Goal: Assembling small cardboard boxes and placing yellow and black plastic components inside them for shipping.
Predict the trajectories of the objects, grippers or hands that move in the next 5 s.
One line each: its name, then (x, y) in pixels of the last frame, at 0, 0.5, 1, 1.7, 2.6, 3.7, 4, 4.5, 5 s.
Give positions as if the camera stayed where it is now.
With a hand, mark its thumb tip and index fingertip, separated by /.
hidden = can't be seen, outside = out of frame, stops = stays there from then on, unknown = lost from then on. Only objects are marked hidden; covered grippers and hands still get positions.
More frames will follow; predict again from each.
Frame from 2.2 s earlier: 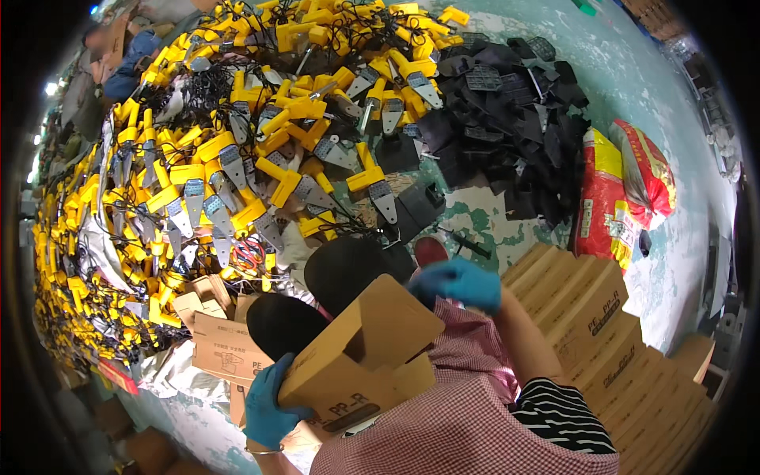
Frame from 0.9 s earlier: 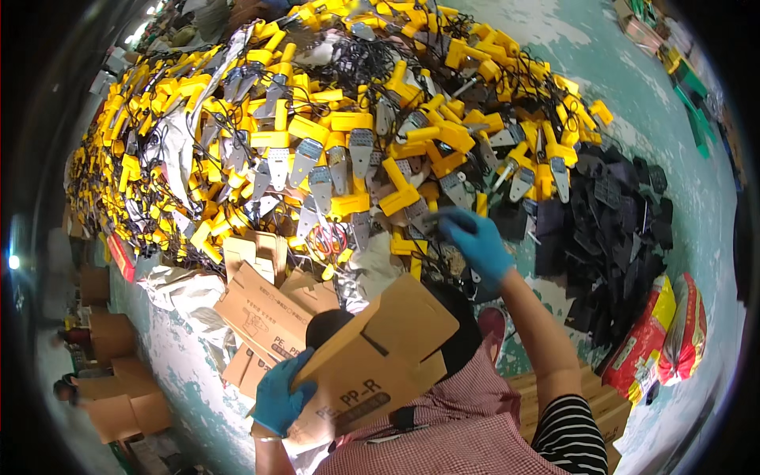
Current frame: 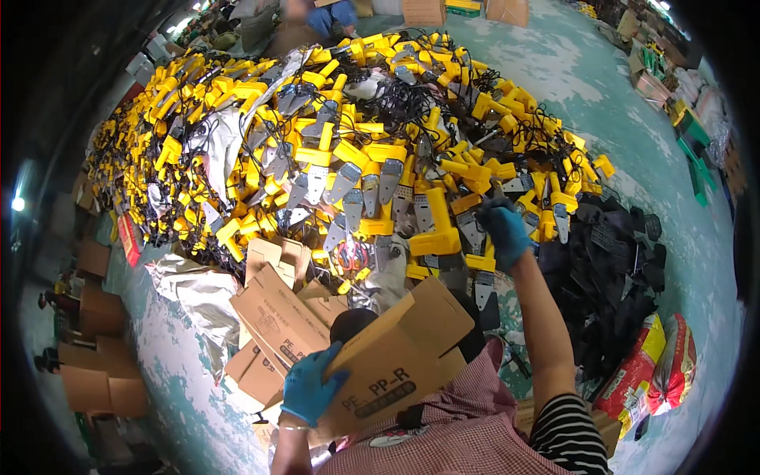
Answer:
brown PE PP-R cardboard box: (386, 362) (379, 366) (379, 367) (402, 378) (440, 375) (445, 362) (470, 341) (454, 351) (468, 348)
yellow-handled pipe welding tool: (436, 240) (467, 226) (481, 253) (564, 349) hidden hidden hidden hidden hidden
left hand: (343, 374)/(335, 345) (337, 383)/(324, 354) (323, 382)/(321, 356) (368, 372)/(375, 345) (454, 389)/(451, 345) (449, 414)/(448, 399) (465, 390)/(471, 385) (370, 385)/(382, 362) (348, 432)/(344, 431)
right hand: (482, 212)/(482, 204) (465, 234)/(469, 226) (453, 234)/(460, 230) (663, 295)/(651, 318) (540, 334)/(521, 338) (477, 375)/(479, 369) (487, 379)/(485, 358) (475, 406)/(462, 366) (537, 374)/(524, 349)

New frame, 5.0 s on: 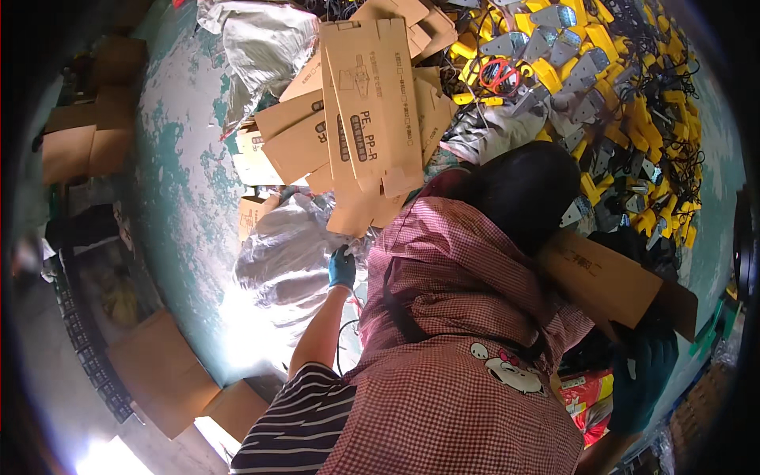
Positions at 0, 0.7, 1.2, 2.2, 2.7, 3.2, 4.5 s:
brown PE PP-R cardboard box: (612, 285) (624, 310) (627, 297) (630, 315) (629, 294) (634, 321) (625, 349)
clear plastic parts bag: hidden (396, 177) (613, 294) hidden hidden hidden hidden
left hand: (352, 250)/(347, 246) (384, 187)/(379, 180) (605, 259)/(624, 217) (586, 303)/(614, 288) (572, 286)/(604, 286) (596, 307)/(622, 304) (630, 279)/(634, 270)
right hand: (625, 355)/(643, 330) (614, 387)/(653, 390) (631, 338)/(654, 316) (602, 336)/(636, 312) (599, 318)/(631, 295) (565, 331)/(589, 328) (578, 330)/(573, 318)

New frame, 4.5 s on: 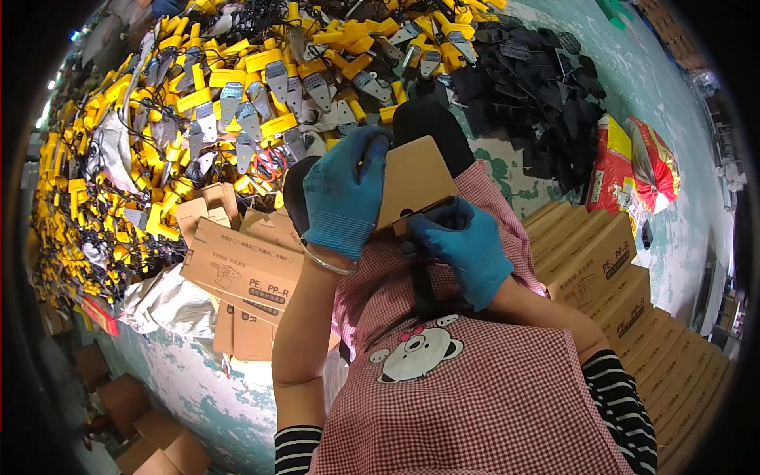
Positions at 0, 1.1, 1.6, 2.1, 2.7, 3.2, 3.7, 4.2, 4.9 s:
brown PE PP-R cardboard box: (410, 184) (540, 146) (592, 248) hidden hidden (610, 251) stops
brown PE PP-R cardboard box: (243, 271) (243, 271) (243, 271) (255, 270) (181, 239) (401, 159) (369, 191) (376, 183) (384, 206)
left hand: (380, 146)/(380, 135) (519, 331)/(554, 336) (344, 218)/(335, 184) (237, 281)/(220, 302) (182, 294)/(169, 291) (394, 212)/(381, 172) (318, 167)/(296, 161) (352, 209)/(328, 157) (391, 243)/(359, 195)
right hand: (417, 219)/(420, 214) (599, 234)/(583, 182) (607, 252)/(619, 242) (448, 165)/(446, 134) (436, 118)/(435, 86) (404, 108)/(415, 61) (415, 182)/(409, 143) (409, 178)/(408, 134) (427, 195)/(409, 170)

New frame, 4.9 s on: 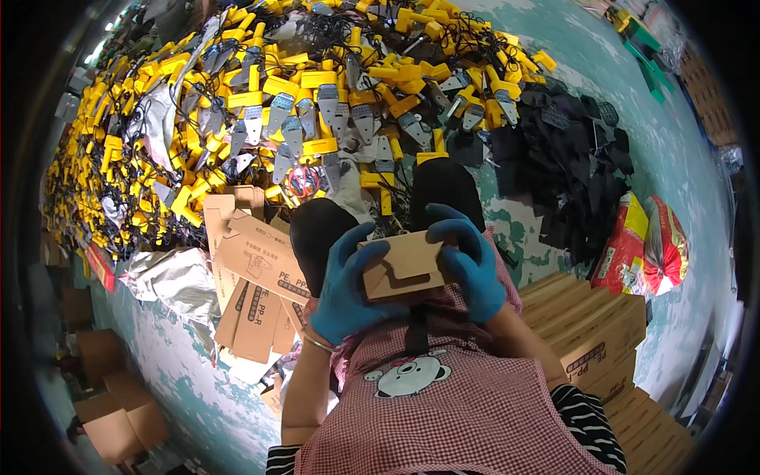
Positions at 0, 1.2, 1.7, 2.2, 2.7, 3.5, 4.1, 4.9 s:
brown PE PP-R cardboard box: (404, 265) (324, 288) (366, 271) (345, 247) (349, 266) (345, 264) (355, 267) (375, 245)
black stand plate: hidden hidden (513, 203) (429, 177) hidden hidden hidden hidden
yellow-handled pipe welding tool: hidden hidden hidden hidden hidden (404, 143) (390, 136) (536, 188)
left hand: (401, 290)/(383, 243) (200, 317)/(182, 296) (327, 282)/(322, 219) (324, 242)/(311, 211) (320, 277)/(286, 249) (311, 273)/(287, 241) (325, 273)/(302, 237) (357, 226)/(343, 202)
right hand: (443, 255)/(432, 230) (537, 195)/(532, 197) (514, 201)/(512, 204) (474, 181)/(463, 138) (383, 172)/(390, 169) (460, 185)/(457, 191) (395, 137)/(412, 132) (587, 195)/(584, 167)

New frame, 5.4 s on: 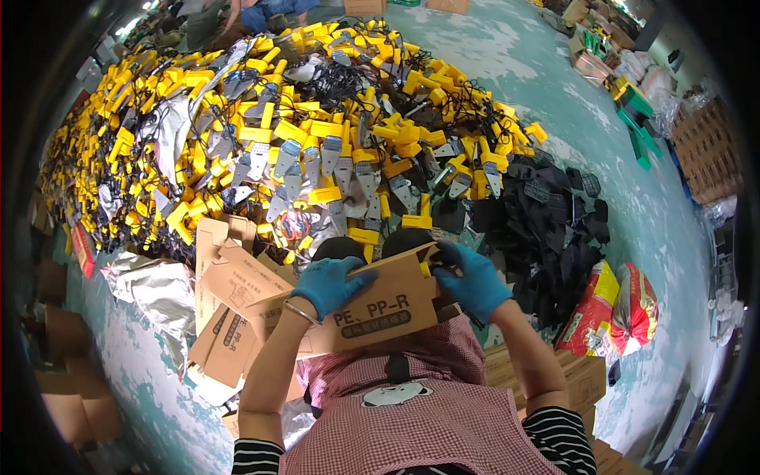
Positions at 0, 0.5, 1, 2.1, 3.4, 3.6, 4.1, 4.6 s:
brown PE PP-R cardboard box: (368, 306) (373, 248) (381, 292) (379, 279) (389, 285) (393, 273) (388, 280) (381, 287)
clear plastic parts bag: hidden hidden hidden hidden (295, 301) (409, 279) hidden hidden
left hand: (373, 279)/(359, 260) (409, 298)/(433, 246) (375, 325)/(354, 281) (260, 322)/(251, 303) (291, 344)/(278, 333) (322, 289)/(318, 263) (353, 280)/(348, 257) (356, 315)/(364, 278)
right hand: (441, 267)/(446, 243) (539, 266)/(524, 257) (405, 307)/(404, 293) (426, 323)/(404, 293) (423, 333)/(410, 308) (460, 317)/(456, 290) (421, 269)/(426, 236) (414, 303)/(400, 270)

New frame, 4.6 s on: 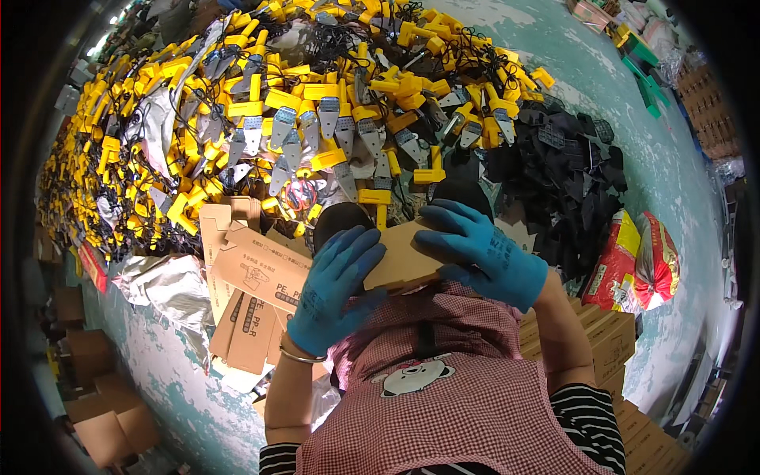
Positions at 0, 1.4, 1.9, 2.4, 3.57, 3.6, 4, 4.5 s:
brown PE PP-R cardboard box: (404, 255) (407, 266) (431, 272) (434, 281) (619, 407) (611, 418) (597, 396) hidden
left hand: (379, 289)/(383, 247) (373, 246)/(370, 232) (397, 244)/(402, 232) (397, 256)/(404, 243) (455, 427)/(478, 438) (455, 427)/(478, 438) (459, 424)/(484, 437) (307, 379)/(276, 329)
right hand: (442, 270)/(423, 234) (417, 311)/(420, 296) (426, 306)/(438, 305) (430, 309)/(437, 306) (587, 456)/(605, 428) (584, 463)/(600, 439) (568, 356)/(590, 343) (437, 253)/(432, 230)

